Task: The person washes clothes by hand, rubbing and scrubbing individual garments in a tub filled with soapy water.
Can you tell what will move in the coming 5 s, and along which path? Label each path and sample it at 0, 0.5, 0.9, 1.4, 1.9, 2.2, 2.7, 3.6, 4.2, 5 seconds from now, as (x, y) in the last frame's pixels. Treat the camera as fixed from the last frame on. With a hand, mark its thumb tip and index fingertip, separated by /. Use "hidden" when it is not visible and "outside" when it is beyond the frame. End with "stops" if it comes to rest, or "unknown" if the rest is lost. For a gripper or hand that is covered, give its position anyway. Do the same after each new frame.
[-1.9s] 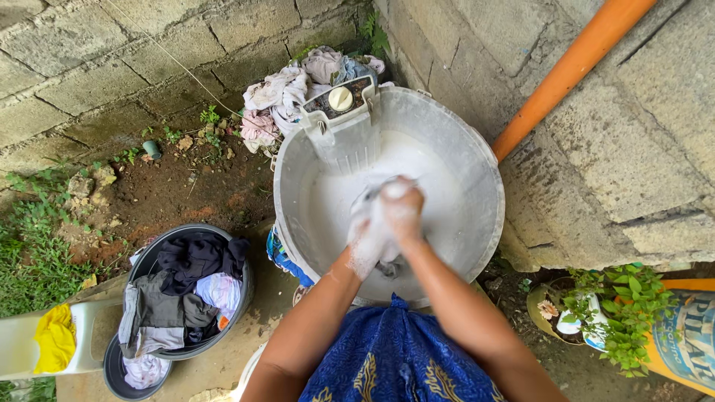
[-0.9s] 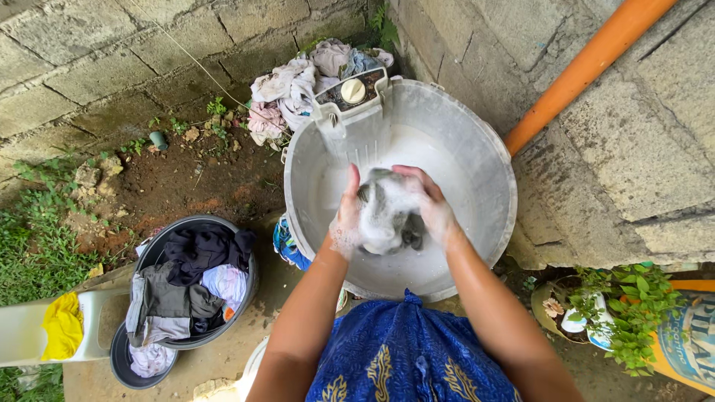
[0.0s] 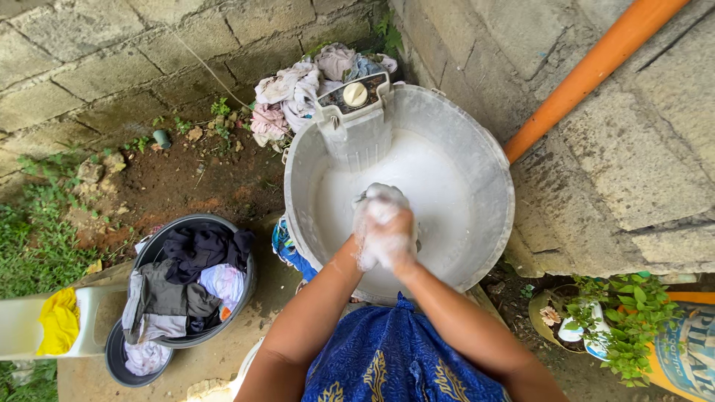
gray-green garment: (383, 218) (386, 212) (380, 202) (382, 217) (368, 184) (375, 211) (382, 217) (377, 173) (387, 202) (394, 214)
left hand: (396, 193)/(406, 194) (406, 185)/(406, 180) (335, 177)/(351, 180) (389, 187)/(399, 188) (310, 152)/(350, 152) (327, 170)/(379, 177) (375, 193)/(396, 199) (342, 141)/(360, 143) (408, 202)/(402, 195) (392, 209)/(393, 203)
right hand: (389, 187)/(388, 192) (404, 191)/(399, 186) (420, 189)/(416, 182) (385, 198)/(387, 202) (467, 155)/(466, 167) (394, 231)/(400, 206) (371, 201)/(382, 185) (412, 210)/(410, 202) (403, 191)/(403, 192) (398, 195)/(385, 193)

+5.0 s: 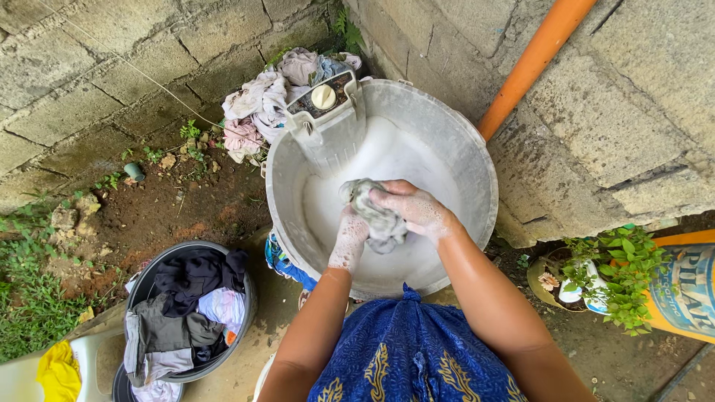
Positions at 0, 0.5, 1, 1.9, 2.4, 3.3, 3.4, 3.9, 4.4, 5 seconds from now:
gray-green garment: (375, 212) (379, 222) (377, 202) (366, 221) (393, 222) (369, 211) (364, 220) (371, 230) (376, 217) (380, 206)
left hand: (374, 207)/(374, 201) (383, 214)/(391, 211) (258, 205)/(269, 191) (310, 195)/(320, 197) (372, 187)/(385, 193) (361, 220)/(364, 195) (352, 212)/(357, 186) (365, 211)/(369, 212) (349, 191)/(365, 188) (329, 189)/(356, 192)
right hand: (375, 193)/(362, 193) (388, 194)/(372, 180) (486, 166)/(488, 163) (400, 189)/(388, 185) (369, 189)/(373, 201) (363, 176)/(369, 167) (367, 187)/(372, 185) (332, 230)/(347, 216) (409, 172)/(408, 176) (409, 185)/(413, 177)

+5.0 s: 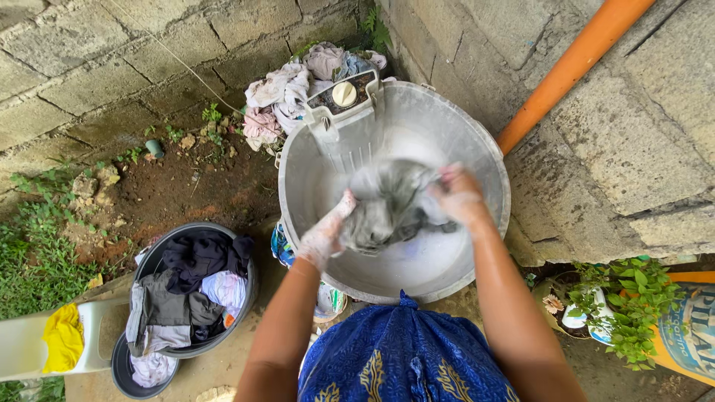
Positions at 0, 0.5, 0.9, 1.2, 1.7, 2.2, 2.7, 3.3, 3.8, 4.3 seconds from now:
gray-green garment: (391, 205) (397, 216) (386, 216) (388, 199) (392, 179) (389, 218) (386, 168) (370, 174) (396, 222) (396, 181)
left hand: (342, 184)/(369, 189) (370, 189)/(384, 192) (396, 192)/(394, 191) (405, 216)/(385, 191) (363, 147)/(374, 154) (398, 198)/(402, 199) (410, 209)/(378, 187) (338, 139)/(365, 125) (398, 214)/(393, 211) (358, 165)/(369, 169)
right hand: (423, 187)/(428, 180) (369, 199)/(381, 196) (371, 190)/(369, 196) (397, 148)/(406, 165) (405, 202)/(418, 186) (377, 183)/(384, 184) (409, 131)/(408, 126) (399, 217)/(406, 197) (391, 187)/(391, 188) (449, 135)/(455, 138)

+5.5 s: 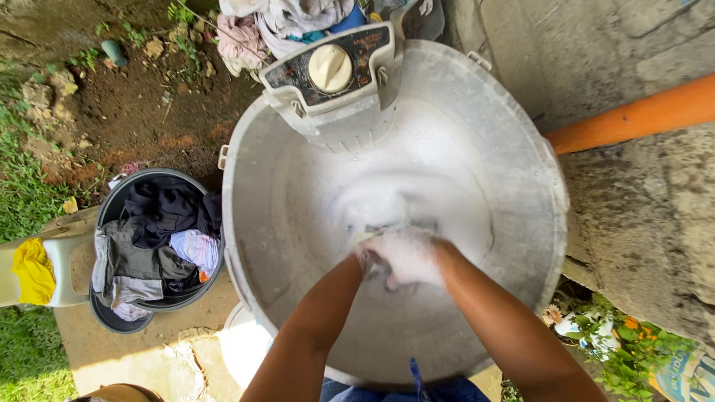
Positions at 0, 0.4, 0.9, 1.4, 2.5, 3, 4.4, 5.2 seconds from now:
gray-green garment: (393, 248) (389, 247) (370, 232) (399, 209) (375, 209) (389, 214) (398, 196) (383, 201)
left hand: (402, 218)/(402, 220) (404, 220)/(395, 216) (331, 194)/(359, 203) (397, 227)/(385, 204) (349, 184)/(376, 184) (379, 168)/(407, 178) (400, 182)/(397, 192) (316, 160)/(390, 165)
right hand: (389, 278)/(366, 246) (376, 235)/(388, 207) (389, 228)/(392, 209) (382, 184)/(387, 197) (337, 207)/(344, 197) (405, 162)/(404, 176) (407, 172)/(408, 176) (399, 199)/(401, 194)

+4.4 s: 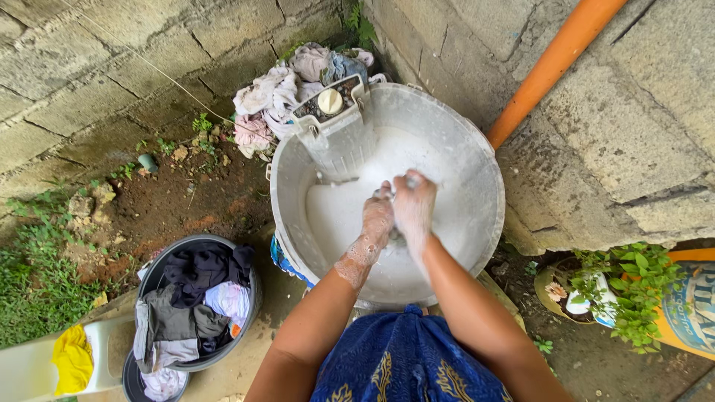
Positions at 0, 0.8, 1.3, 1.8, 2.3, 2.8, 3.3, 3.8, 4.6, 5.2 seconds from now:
gray-green garment: (394, 201) (380, 206) (371, 216) (382, 206) (378, 214) (376, 226) (379, 201) (388, 207) (377, 213) (378, 194)
left hand: (395, 188)/(393, 198) (313, 170)/(384, 171) (365, 200)/(388, 193) (335, 174)/(381, 187) (345, 194)/(383, 205) (387, 196)/(382, 195) (382, 195)/(368, 181) (400, 196)/(405, 176) (391, 217)/(383, 206) (374, 150)/(361, 169)
right hand: (401, 177)/(402, 181) (396, 203)/(396, 199) (360, 193)/(363, 189) (416, 149)/(422, 174) (382, 263)/(395, 247) (361, 201)/(364, 206) (396, 134)/(406, 164) (375, 141)/(373, 144) (383, 185)/(384, 187) (376, 239)/(399, 184)

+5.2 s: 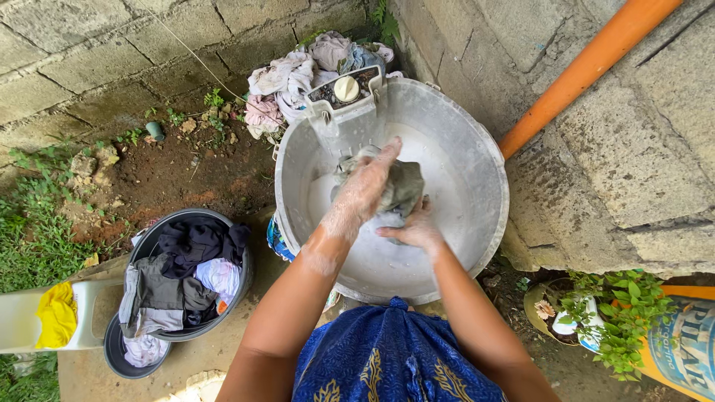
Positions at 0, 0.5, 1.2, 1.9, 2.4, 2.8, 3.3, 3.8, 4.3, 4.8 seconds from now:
gray-green garment: (391, 186) (382, 188) (399, 206) (392, 225) (386, 181) (370, 191) (389, 193) (384, 201) (389, 220) (379, 172)
left hand: (397, 140)/(378, 160) (326, 177)/(326, 191) (352, 180)/(371, 182) (364, 200)/(374, 198) (342, 173)/(363, 154) (348, 177)/(352, 166) (383, 184)/(380, 171) (404, 173)/(410, 171) (398, 210)/(409, 199) (328, 169)/(344, 181)
right hand: (382, 232)/(413, 181) (396, 191)/(397, 182) (431, 201)/(415, 191) (421, 199)/(408, 189) (425, 166)/(404, 155) (426, 193)/(400, 202) (402, 178)/(404, 166) (382, 244)/(367, 237) (380, 252)/(364, 239) (386, 171)/(390, 166)

